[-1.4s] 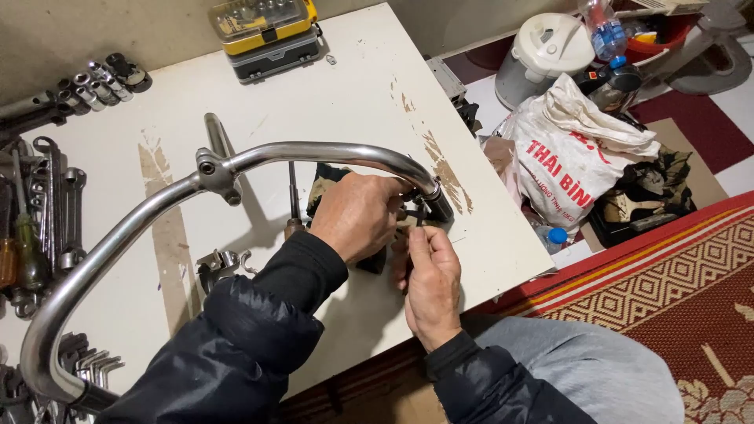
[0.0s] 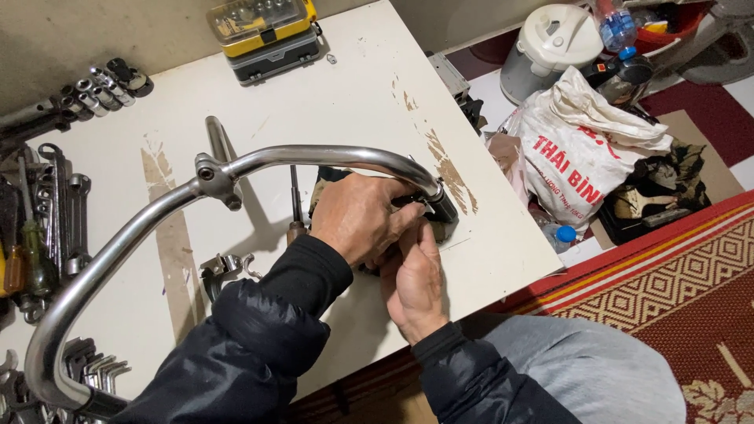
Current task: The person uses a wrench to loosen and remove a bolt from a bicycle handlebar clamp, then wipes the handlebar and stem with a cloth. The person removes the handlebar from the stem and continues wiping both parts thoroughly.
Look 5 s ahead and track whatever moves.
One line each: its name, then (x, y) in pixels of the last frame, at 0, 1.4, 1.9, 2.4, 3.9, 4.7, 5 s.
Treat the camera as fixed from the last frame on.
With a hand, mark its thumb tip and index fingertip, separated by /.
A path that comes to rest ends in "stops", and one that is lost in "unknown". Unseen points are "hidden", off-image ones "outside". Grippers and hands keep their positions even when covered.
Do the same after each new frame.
small dark open-ended wrench: (406, 238) (409, 263) (383, 261) (375, 276) (441, 239) (390, 288) (412, 273)
left hand: (428, 202)/(410, 207) (420, 211)/(406, 224) (429, 215)/(413, 225) (430, 218)/(420, 220) (408, 222)/(403, 236) (426, 225)/(408, 240) (430, 228)/(406, 238)
right hand: (411, 216)/(397, 234) (427, 240)/(406, 260) (417, 225)/(391, 219) (416, 228)/(398, 247) (437, 243)/(425, 259) (422, 236)/(405, 242) (418, 242)/(412, 258)

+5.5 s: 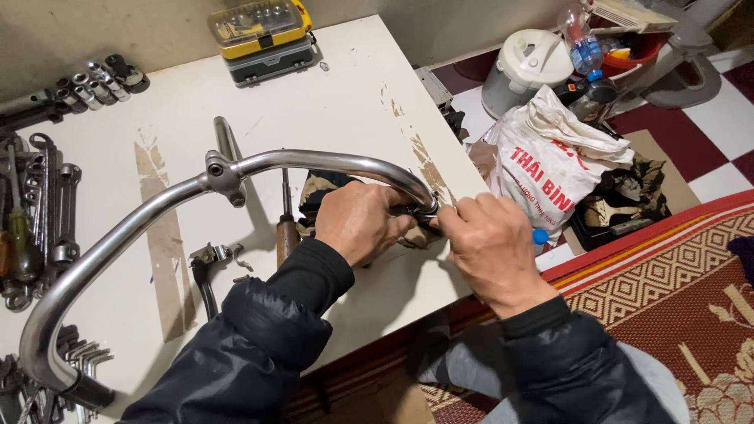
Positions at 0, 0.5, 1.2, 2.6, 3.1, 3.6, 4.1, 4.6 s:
small dark open-ended wrench: (434, 217) (429, 237) (379, 264) (412, 264) (427, 231) (428, 239) (398, 264) (432, 229)
left hand: (408, 215)/(405, 211) (406, 215)/(401, 220) (415, 219)/(406, 226) (403, 222)/(401, 223) (402, 214)/(402, 220) (403, 213)/(404, 220) (398, 217)/(397, 231) (398, 212)/(397, 226)
right hand: (450, 216)/(451, 224) (433, 236)/(423, 249) (403, 234)/(392, 236) (418, 242)/(407, 242) (431, 233)/(426, 235) (430, 246)/(420, 252) (415, 234)/(399, 230) (434, 231)/(437, 234)

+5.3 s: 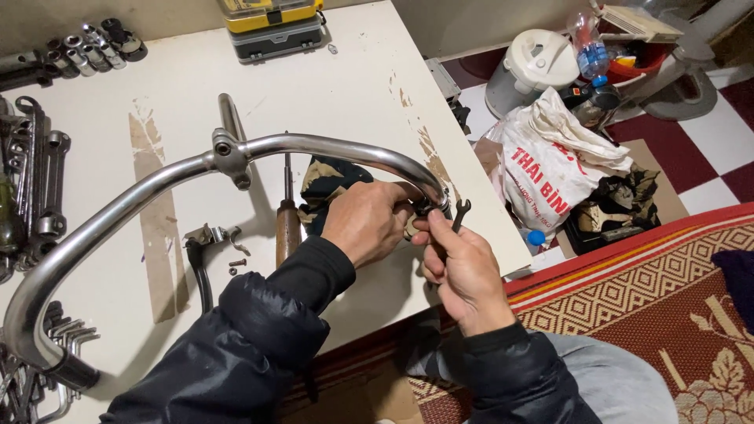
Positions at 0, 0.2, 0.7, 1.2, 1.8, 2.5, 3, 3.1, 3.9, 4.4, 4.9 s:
small dark open-ended wrench: (455, 226) (455, 225) (461, 222) (420, 262) (403, 265) (396, 254) (417, 253) (419, 253) (443, 220) (428, 206) (389, 240)
left hand: (404, 209)/(404, 221) (409, 208)/(407, 220) (408, 208)/(409, 219) (405, 208)/(409, 220) (414, 208)/(407, 229) (422, 207)/(405, 227) (423, 207)/(402, 225) (425, 211)/(409, 224) (424, 218)/(417, 212) (411, 211)/(412, 210) (397, 218)/(421, 203)
right hand: (432, 212)/(417, 223) (428, 213)/(415, 220) (423, 215)/(417, 226) (428, 239)/(412, 239) (424, 230)/(408, 228) (420, 224)/(402, 213) (428, 228)/(416, 237) (429, 229)/(418, 239) (442, 222)/(459, 229) (449, 199)/(452, 218) (383, 243)/(384, 244)

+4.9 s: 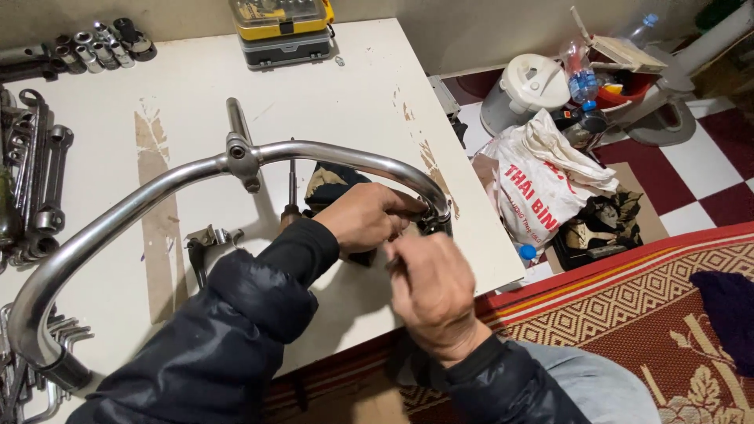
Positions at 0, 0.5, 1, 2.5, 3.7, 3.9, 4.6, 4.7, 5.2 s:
small dark open-ended wrench: (401, 244) (419, 251) (419, 273) (442, 254) (477, 227) (470, 229) (484, 216) (451, 245) (412, 275)
right hand: (394, 246)/(395, 247) (402, 276)/(403, 285) (441, 285)/(416, 276) (433, 242)/(419, 235) (489, 216)/(477, 222) (483, 217)/(471, 223) (473, 206)/(470, 212) (429, 226)/(428, 226) (387, 295)/(395, 275)

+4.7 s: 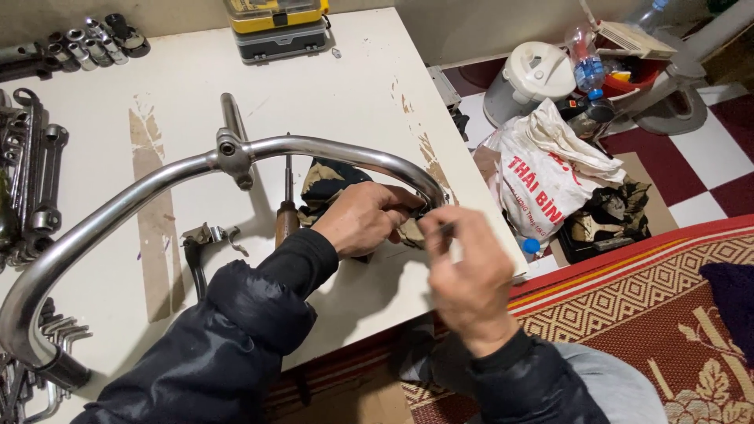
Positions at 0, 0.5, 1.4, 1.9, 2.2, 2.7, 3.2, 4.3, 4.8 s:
small dark open-ended wrench: (450, 241) (410, 273) (456, 233) (459, 254) (481, 235) (478, 220) (477, 217) (419, 243) (430, 287)
right hand: (427, 222)/(426, 221) (384, 293)/(392, 272) (434, 218)/(422, 229) (462, 229)/(445, 233) (495, 226)/(478, 216) (509, 207)/(490, 215) (496, 204)/(481, 211) (395, 275)/(394, 273) (427, 282)/(422, 263)

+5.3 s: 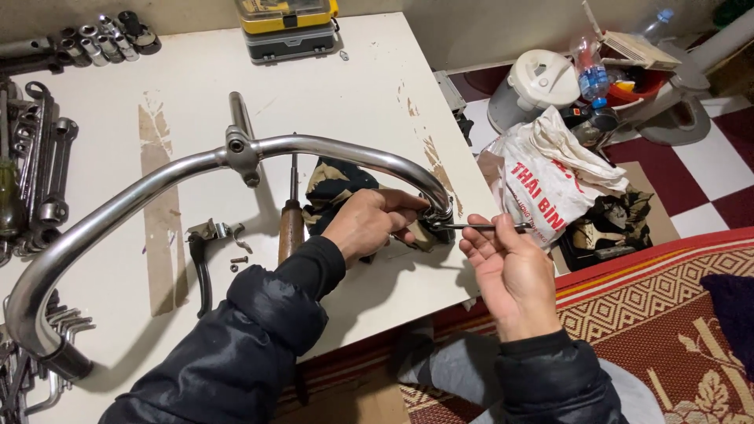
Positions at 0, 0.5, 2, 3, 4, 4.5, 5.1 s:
small dark open-ended wrench: (481, 226) (480, 220) (487, 227) (443, 254) (465, 242) (459, 234) (455, 240)
right hand: (503, 217)/(493, 222) (502, 209)/(491, 215) (513, 218)/(501, 219) (437, 253)/(421, 238) (446, 232)/(435, 243) (429, 219)/(422, 233) (429, 229)/(436, 236)

